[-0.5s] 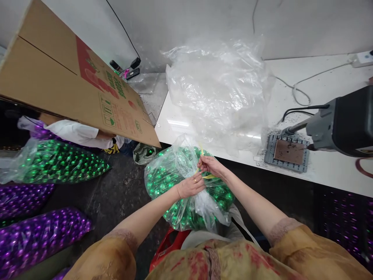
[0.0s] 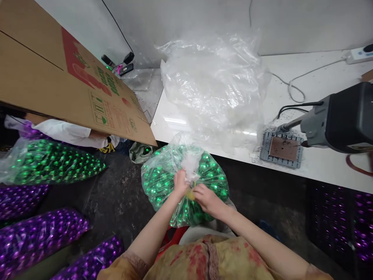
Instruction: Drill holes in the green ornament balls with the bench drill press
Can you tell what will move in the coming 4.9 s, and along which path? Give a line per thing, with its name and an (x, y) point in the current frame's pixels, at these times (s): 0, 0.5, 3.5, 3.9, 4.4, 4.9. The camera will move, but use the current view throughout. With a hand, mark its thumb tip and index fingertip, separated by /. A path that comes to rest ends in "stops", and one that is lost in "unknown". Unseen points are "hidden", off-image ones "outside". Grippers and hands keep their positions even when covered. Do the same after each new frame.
yellow tie string: (190, 194) (191, 185) (193, 181) (190, 177) (194, 179) (192, 182)
left hand: (193, 175)/(192, 178) (194, 174)/(196, 170) (192, 189)/(187, 195) (190, 177)/(188, 171) (195, 181)/(193, 182) (195, 184)/(190, 185)
right hand: (195, 197)/(193, 201) (190, 185)/(186, 187) unknown

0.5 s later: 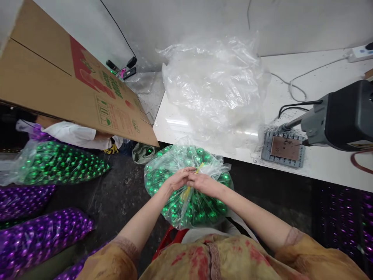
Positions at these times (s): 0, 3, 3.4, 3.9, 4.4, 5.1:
yellow tie string: (191, 184) (193, 180) (190, 176) (194, 178) (192, 181) (197, 181)
left hand: (194, 173)/(196, 169) (192, 187)/(187, 193) (190, 176)/(189, 170) (195, 180)/(194, 181) (195, 183)/(191, 184) (193, 183)/(195, 188)

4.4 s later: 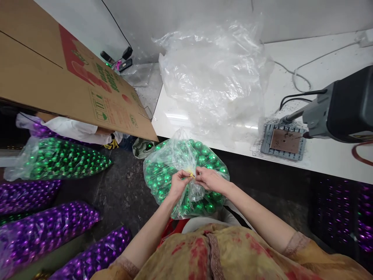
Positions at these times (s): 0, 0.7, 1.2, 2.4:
right hand: (196, 182)/(201, 184) (192, 171)/(191, 171) (191, 174)/(192, 173) (191, 172)/(190, 171)

